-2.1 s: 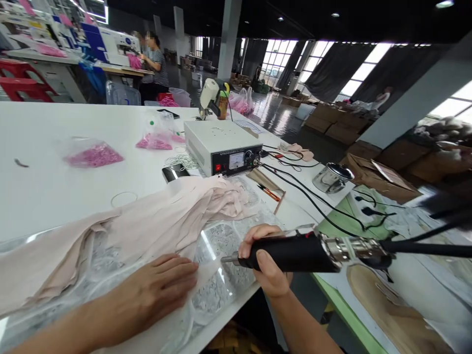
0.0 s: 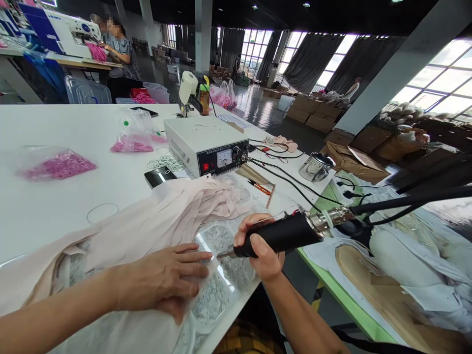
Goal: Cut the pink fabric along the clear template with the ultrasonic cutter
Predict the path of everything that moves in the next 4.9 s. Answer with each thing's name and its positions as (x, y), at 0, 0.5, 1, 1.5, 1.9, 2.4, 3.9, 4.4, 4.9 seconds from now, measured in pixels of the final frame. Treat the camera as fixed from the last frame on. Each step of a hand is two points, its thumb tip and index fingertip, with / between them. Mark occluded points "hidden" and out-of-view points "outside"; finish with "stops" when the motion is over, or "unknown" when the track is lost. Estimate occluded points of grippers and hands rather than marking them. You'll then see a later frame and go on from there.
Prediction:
black handheld ultrasonic cutter: (285, 234) (282, 230) (279, 233) (279, 251) (279, 251) (276, 260) (264, 286) (262, 287) (259, 287)
single pale pink fabric piece: (151, 320) (151, 317) (150, 319) (148, 326) (149, 326) (147, 328) outside outside outside
left hand: (191, 310)/(190, 302) (187, 314)/(185, 301) (184, 320)/(189, 298) (184, 321)/(187, 299) (184, 322)/(187, 299) (185, 322)/(190, 302) (184, 337)/(195, 311) (185, 336)/(192, 309) (179, 330)/(193, 307)
right hand: (252, 233)/(248, 229) (250, 230)/(247, 225) (254, 233)/(250, 226) (252, 256)/(247, 246) (247, 256)/(243, 250) (244, 265)/(239, 256) (236, 294)/(229, 284) (236, 295)/(227, 284) (233, 299)/(224, 287)

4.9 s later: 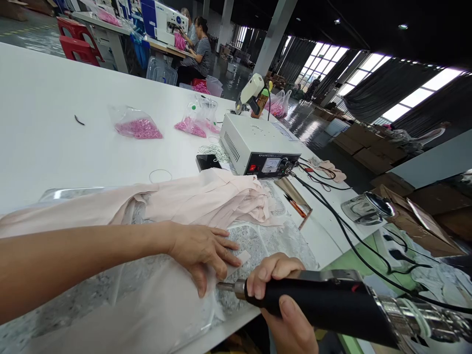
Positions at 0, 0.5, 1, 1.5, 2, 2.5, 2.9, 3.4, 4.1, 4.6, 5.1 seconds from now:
black handheld ultrasonic cutter: (326, 302) (350, 298) (346, 277) (342, 266) (341, 266) (338, 266) (336, 262) (332, 293) (326, 300) (321, 308) (321, 309)
single pale pink fabric piece: (164, 310) (168, 302) (176, 291) (180, 286) (180, 290) (175, 292) (174, 293) (167, 301) (163, 307) (157, 312) (159, 310)
left hand: (199, 299)/(215, 285) (203, 298)/(214, 285) (206, 298)/(211, 284) (207, 293)/(204, 285) (211, 290)/(207, 285) (212, 297)/(212, 289) (214, 295)/(211, 289) (213, 300)/(210, 291) (218, 303)/(212, 300) (219, 302)/(210, 303) (216, 303)/(208, 294)
right hand: (290, 299)/(279, 283) (310, 282)/(302, 267) (303, 264)/(296, 255) (302, 255)/(296, 248) (301, 255)/(296, 249) (302, 255)/(296, 247) (302, 254)/(293, 246) (299, 289)/(288, 272) (286, 291)/(278, 280) (286, 305)/(275, 288) (280, 302)/(271, 289)

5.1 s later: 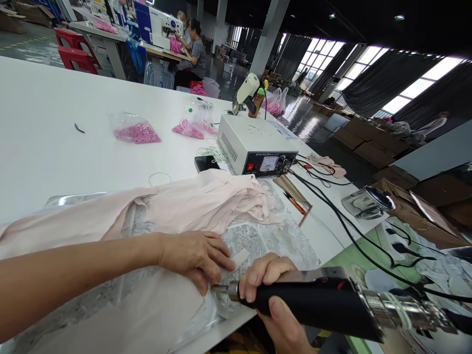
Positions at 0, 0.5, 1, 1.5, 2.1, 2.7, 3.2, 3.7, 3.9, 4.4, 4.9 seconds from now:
black handheld ultrasonic cutter: (316, 302) (340, 282) (350, 276) (340, 274) (334, 275) (324, 268) stops
single pale pink fabric piece: (162, 310) (167, 299) (186, 299) (190, 298) (194, 298) (190, 284) (184, 285) (186, 279) (185, 277) stops
left hand: (217, 301)/(210, 293) (207, 310)/(220, 291) (201, 329)/(223, 293) unknown
right hand: (276, 297)/(268, 285) (311, 275)/(301, 259) (330, 270)/(320, 258) (322, 271)/(310, 258) (316, 271)/(305, 258) (307, 263)/(297, 251) (306, 263)/(296, 251) stops

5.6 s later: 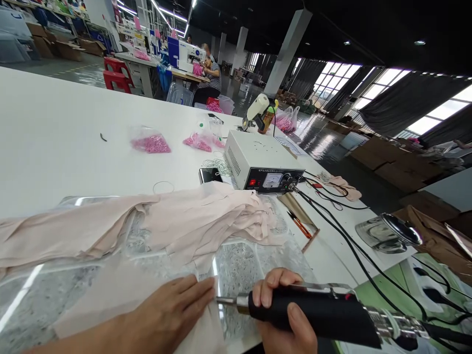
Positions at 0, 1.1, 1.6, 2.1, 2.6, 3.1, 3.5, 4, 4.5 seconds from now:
black handheld ultrasonic cutter: (317, 313) (313, 304) (310, 302) (319, 303) (317, 295) (315, 293) (336, 314) (330, 313) (345, 319)
single pale pink fabric piece: (144, 305) (145, 303) (145, 303) (153, 303) (160, 300) (165, 301) (159, 306) (157, 310) (162, 306)
left hand: (188, 303)/(216, 296) (187, 302)/(216, 295) (190, 302)/(216, 296) (183, 300)/(215, 293) (193, 301)/(216, 299) (210, 313)/(222, 309) (205, 311)/(222, 307) (202, 311)/(222, 306) (197, 309)/(219, 311)
right hand: (295, 303)/(284, 288) (283, 286)/(278, 282) (281, 285)/(274, 277) (290, 289)/(282, 276) (284, 282)/(279, 271) (283, 279)/(281, 270) (302, 299)/(291, 285) (295, 301)/(286, 289) (311, 307)/(301, 292)

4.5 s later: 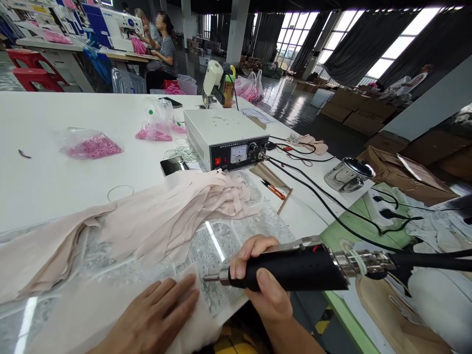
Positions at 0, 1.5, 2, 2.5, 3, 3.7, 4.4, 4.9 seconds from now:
black handheld ultrasonic cutter: (292, 269) (312, 314) (296, 298) hidden hidden (302, 304) (330, 333) (327, 329)
single pale pink fabric piece: (133, 315) (128, 311) (122, 316) stops
left hand: (175, 303)/(200, 295) (178, 309)/(191, 291) (176, 318)/(191, 296) (182, 320)/(192, 297) (181, 324)/(192, 297) (182, 322)/(193, 297) (190, 340)/(206, 309) (191, 340)/(206, 314)
right hand: (263, 269)/(256, 258) (271, 322)/(258, 297) (260, 297)/(253, 278) unknown

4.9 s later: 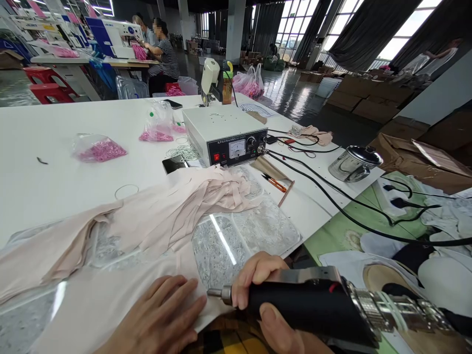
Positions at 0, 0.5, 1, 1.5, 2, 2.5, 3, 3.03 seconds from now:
black handheld ultrasonic cutter: (311, 306) (296, 302) (333, 305) (335, 299) (323, 295) (316, 293) stops
left hand: (193, 323)/(207, 301) (192, 324)/(207, 301) (199, 319)/(211, 291) (205, 329)/(215, 293) (202, 333)/(217, 296) (203, 334)/(217, 296) (203, 336)/(209, 291) (203, 336)/(209, 290)
right hand: (268, 311)/(258, 287) (246, 302)/(244, 288) (295, 305)/(283, 287) (294, 299)/(282, 282) (285, 295)/(274, 277) (277, 295)/(266, 278) unknown

